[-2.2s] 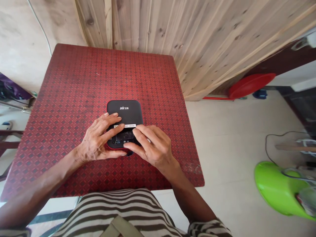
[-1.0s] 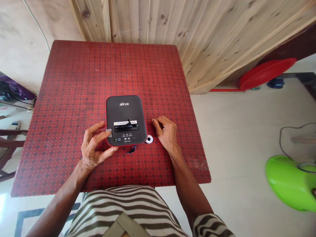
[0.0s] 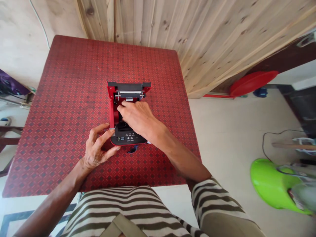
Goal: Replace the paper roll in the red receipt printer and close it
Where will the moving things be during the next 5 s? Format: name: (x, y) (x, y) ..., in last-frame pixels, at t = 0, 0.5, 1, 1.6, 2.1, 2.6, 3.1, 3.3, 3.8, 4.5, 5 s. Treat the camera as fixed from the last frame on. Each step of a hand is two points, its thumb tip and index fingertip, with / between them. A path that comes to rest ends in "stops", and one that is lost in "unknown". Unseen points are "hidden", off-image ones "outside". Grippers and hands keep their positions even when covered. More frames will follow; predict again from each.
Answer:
black paper roll with white ends: (123, 115) (126, 114) (156, 111) (150, 117) stops
black paper roll with white ends: (149, 142) (149, 142) (149, 142) (149, 142) (156, 129) (126, 117) (125, 117) (126, 117) (127, 119) hidden hidden
left hand: (119, 145)/(113, 130) (125, 147)/(114, 124) (123, 144)/(112, 121) (124, 145)/(113, 120) (124, 145)/(112, 120) (125, 147)/(111, 119) (123, 147)/(110, 119) (116, 144)/(103, 111) (122, 116)/(123, 89) (126, 147)/(127, 122) (117, 144)/(111, 131)
right hand: (124, 112)/(121, 113) (129, 117)/(124, 115) (153, 116)/(156, 110) (154, 138)/(155, 130) (152, 135)/(147, 126) (129, 115)/(126, 118) (130, 121)/(120, 123) (126, 135)/(121, 130) (131, 132)/(124, 130) (135, 139)/(132, 131) (149, 135)/(150, 145)

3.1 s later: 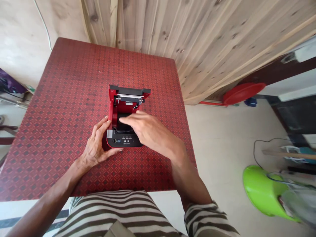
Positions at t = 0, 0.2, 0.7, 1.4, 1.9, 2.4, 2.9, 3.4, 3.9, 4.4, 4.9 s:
black paper roll with white ends: (124, 120) (125, 120) (126, 122) hidden hidden hidden (125, 121) (122, 117) (136, 124) (153, 154) (141, 150)
left hand: (121, 150)/(109, 121) (115, 147)/(103, 113) (122, 119)/(124, 93) (124, 150)/(126, 125) (115, 147)/(110, 133) (117, 146)/(111, 132) stops
right hand: (129, 125)/(119, 125) (125, 138)/(119, 133) (130, 135)/(123, 133) (133, 142)/(131, 134) (146, 138)/(147, 148) (148, 138)/(151, 149) (154, 136)/(153, 147) (122, 112)/(118, 115) (134, 129)/(132, 123) (148, 159)/(149, 151) (139, 157)/(140, 144)

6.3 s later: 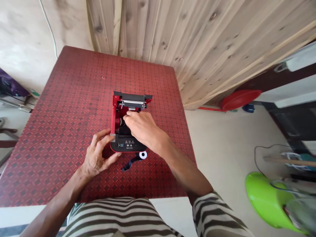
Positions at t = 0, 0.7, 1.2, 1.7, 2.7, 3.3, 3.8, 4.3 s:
left hand: (119, 151)/(113, 137) (118, 152)/(113, 128) (130, 109)/(131, 92) (125, 159)/(132, 127) (117, 151)/(115, 136) stops
right hand: (132, 121)/(127, 125) (131, 141)/(123, 136) (132, 138)/(129, 140) (133, 141)/(129, 141) (149, 131)/(145, 131) (149, 130)/(145, 131) (150, 125)/(148, 124) (132, 122)/(128, 122)

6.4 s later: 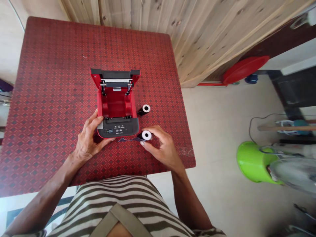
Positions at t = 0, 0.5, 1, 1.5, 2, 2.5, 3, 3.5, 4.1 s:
red and black receipt printer: (117, 105) (118, 108) (119, 108) (118, 109) (116, 109) (119, 112) stops
black paper roll with white ends: (146, 136) (115, 111) (115, 112) (114, 111) (117, 110) (118, 120) hidden hidden hidden
left hand: (114, 138)/(102, 117) (113, 140)/(101, 120) (113, 140)/(101, 120) (112, 139)/(101, 120) (105, 135)/(87, 97) (115, 135)/(113, 95) (119, 146)/(118, 115) (109, 140)/(101, 127) (109, 139)/(101, 127)
right hand: (142, 140)/(141, 133) (120, 109)/(117, 112) (113, 110)/(113, 112) (112, 120)/(112, 122) (117, 119)/(115, 121) (119, 133)/(115, 132) (123, 132)/(117, 129) (142, 131)/(141, 131) (141, 129)/(141, 131)

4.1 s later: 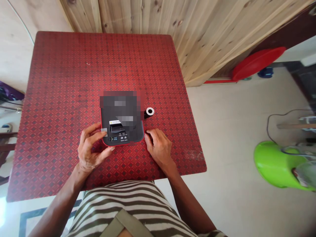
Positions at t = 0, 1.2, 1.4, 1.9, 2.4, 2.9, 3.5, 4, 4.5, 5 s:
red and black receipt printer: (122, 119) (122, 114) (121, 114) (119, 113) (119, 112) (121, 114) (121, 115) (122, 115) (119, 116) (121, 118)
black paper roll with white ends: (149, 113) (149, 113) (149, 113) (149, 113) (149, 113) (172, 113) (119, 113) (119, 115) (119, 114) hidden
black paper roll with white ends: hidden (117, 114) (118, 115) (153, 137) (145, 140) stops
left hand: (113, 144)/(105, 133) (114, 145)/(105, 133) (113, 145)/(105, 133) (114, 144)/(105, 131) (114, 144)/(104, 131) (114, 144)/(105, 131) (114, 145)/(105, 133) (114, 145)/(106, 132) (100, 111)/(84, 76) (116, 139)/(118, 111)
right hand: (146, 133)/(145, 135) (118, 112)/(115, 113) (120, 116)/(117, 114) (150, 142)/(150, 135) (159, 124)/(157, 118) (163, 121)/(158, 103) (122, 111)/(118, 114) (122, 114)/(114, 115) (120, 129)/(119, 129) (122, 138)/(121, 137)

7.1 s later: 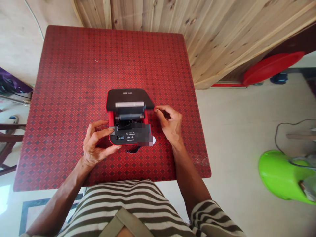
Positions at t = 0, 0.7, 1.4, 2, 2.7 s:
red and black receipt printer: (129, 118) (128, 113) stops
black paper roll with white ends: (128, 124) (124, 113) (180, 89) (151, 114) (153, 117)
black paper roll with white ends: (153, 140) (153, 140) (153, 140) (153, 140) (161, 134)
right hand: (155, 110)/(152, 111) (124, 108)/(120, 110) (171, 91)/(176, 88) (150, 120)/(152, 111) (153, 139)/(148, 127)

